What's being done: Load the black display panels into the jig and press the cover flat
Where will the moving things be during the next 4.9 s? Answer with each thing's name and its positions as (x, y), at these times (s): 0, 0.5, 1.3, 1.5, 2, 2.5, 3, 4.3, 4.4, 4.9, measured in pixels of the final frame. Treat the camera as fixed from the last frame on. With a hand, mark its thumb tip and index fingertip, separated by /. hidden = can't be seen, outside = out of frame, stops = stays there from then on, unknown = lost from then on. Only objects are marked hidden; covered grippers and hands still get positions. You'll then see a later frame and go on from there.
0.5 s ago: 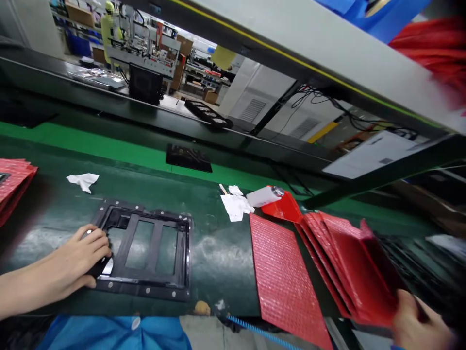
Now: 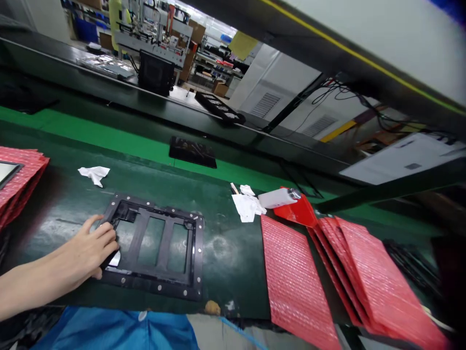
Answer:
black display panel: hidden (175, 251) (148, 239) (149, 238) (127, 233) (127, 232) (136, 229) (149, 227) (148, 222) (142, 231)
thin black plastic frame: (151, 243) (124, 229) hidden hidden hidden hidden hidden hidden hidden hidden
left hand: (108, 276)/(114, 250) (109, 239)/(120, 224) (112, 236)/(122, 213) (112, 236)/(122, 213) (103, 229)/(117, 208) (109, 249)/(121, 214) (110, 249)/(122, 218) (98, 256)/(113, 226) (100, 254)/(115, 225) (113, 253)/(114, 218)

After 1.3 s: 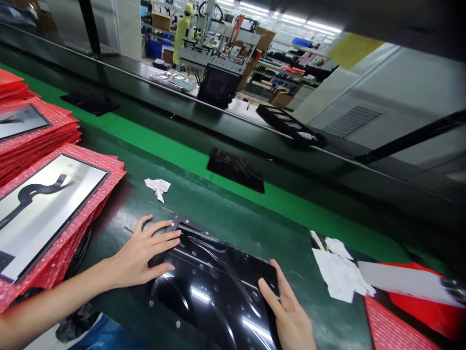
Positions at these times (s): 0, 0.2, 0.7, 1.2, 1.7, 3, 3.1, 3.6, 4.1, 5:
black display panel: (217, 295) (218, 294) (217, 297) (218, 296) (211, 291) (200, 281) (198, 279) (207, 285) (209, 294) (215, 279)
left hand: (170, 265)/(182, 240) (169, 265)/(182, 241) (161, 253)/(177, 234) (165, 279)/(182, 243) (163, 275)/(179, 245) (150, 278)/(169, 250) (152, 277)/(171, 250) (166, 282)/(174, 245) (162, 274)/(171, 243) (170, 242)/(171, 225)
right hand: (261, 274)/(274, 259) (260, 274)/(273, 260) (256, 276)/(275, 263) (257, 278)/(277, 268) (272, 291)/(271, 274) outside/(274, 302) outside/(268, 297) (253, 286)/(249, 262) (240, 259)/(227, 235) (288, 296)/(276, 280)

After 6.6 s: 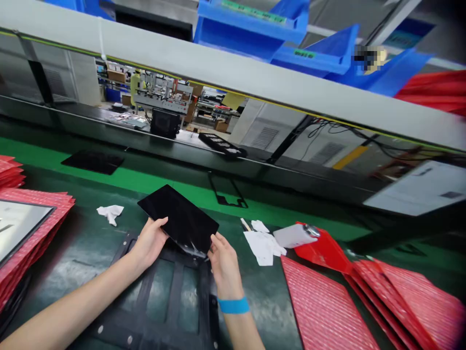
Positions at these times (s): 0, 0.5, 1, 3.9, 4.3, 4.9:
black display panel: (180, 220) (180, 181) (93, 162) stops
black display panel: hidden hidden hidden hidden (176, 297) (167, 291)
thin black plastic frame: (227, 190) (227, 190) (242, 190) (153, 284) hidden hidden
left hand: (167, 218)/(164, 205) (176, 168)/(177, 169) (220, 189)/(217, 187) (106, 276)/(124, 265) (116, 287)/(129, 259) (116, 284)/(129, 251)
right hand: (210, 233)/(213, 231) (278, 287)/(271, 278) outside unknown

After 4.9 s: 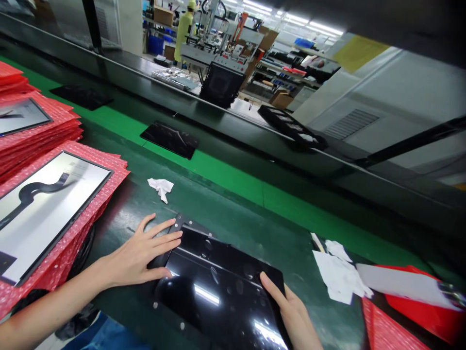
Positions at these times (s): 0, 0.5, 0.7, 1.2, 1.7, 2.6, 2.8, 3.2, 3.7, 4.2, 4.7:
black display panel: (221, 295) (224, 296) (224, 299) (224, 303) (221, 302) (215, 294) (212, 286) (209, 284) (210, 287) (208, 284) (216, 269)
left hand: (168, 272)/(183, 241) (165, 257)/(178, 233) (163, 263)/(181, 244) (165, 280)/(183, 250) (165, 276)/(181, 247) (164, 275)/(178, 245) (167, 265)/(184, 243) (193, 260)/(195, 222) (186, 255)/(191, 222) (180, 250)/(187, 222) (180, 244)/(183, 210)
right hand: (261, 266)/(253, 265) (258, 271)/(254, 266) (258, 275)/(256, 269) (258, 274)/(258, 270) (255, 274)/(256, 271) (286, 284)/(272, 271) (295, 296)/(279, 275) (277, 298)/(263, 270) (270, 302)/(255, 275) (274, 280)/(273, 269) (263, 273)/(265, 267)

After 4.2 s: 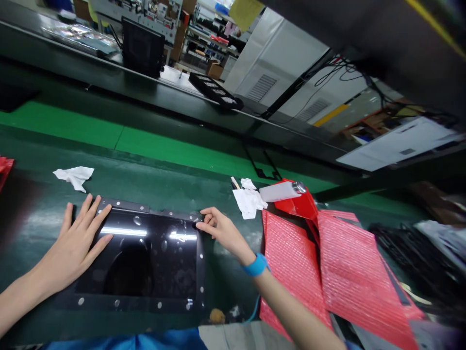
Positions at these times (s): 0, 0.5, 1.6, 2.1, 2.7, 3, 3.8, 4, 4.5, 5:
black display panel: (142, 253) (149, 236) (143, 251) (141, 251) (143, 259) (138, 253) (142, 264) (143, 261) (147, 264) (149, 267)
left hand: (109, 235)/(109, 206) (106, 229)/(96, 195) (107, 232)/(111, 208) (108, 233)/(113, 208) (106, 233)/(109, 216) (103, 232)/(110, 214) (94, 224)/(105, 210) (93, 212)/(107, 206) (98, 205)/(107, 211) (100, 201)/(91, 213)
right hand: (198, 224)/(200, 215) (195, 222)/(197, 217) (197, 297)/(203, 248) (192, 278)/(202, 244) (169, 233)/(169, 213) (130, 220)/(123, 209) (159, 220)/(152, 212) (161, 210)/(154, 204) (178, 222)/(176, 212) (202, 222)/(202, 220)

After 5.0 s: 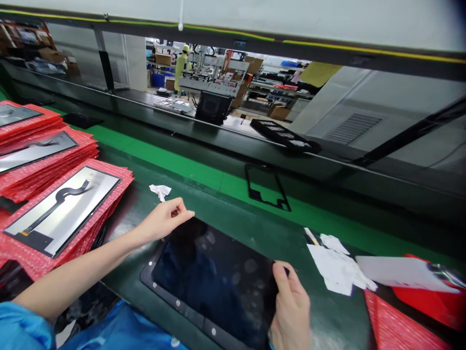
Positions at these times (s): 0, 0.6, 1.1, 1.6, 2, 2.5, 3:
black display panel: (216, 279) (250, 263) (237, 234) (231, 213) (249, 223) (246, 234) (243, 233)
left hand: (194, 209)/(183, 216) (182, 221)/(194, 227) (185, 201)/(188, 202) (182, 195)/(177, 197) (186, 190)/(189, 193) (188, 198)/(194, 197) (188, 198)/(193, 198)
right hand: (271, 260)/(270, 262) (304, 253)/(300, 255) (296, 233)/(287, 236) (291, 206)/(282, 210) (315, 222)/(302, 224) (304, 231)/(292, 231) (294, 228)/(286, 230)

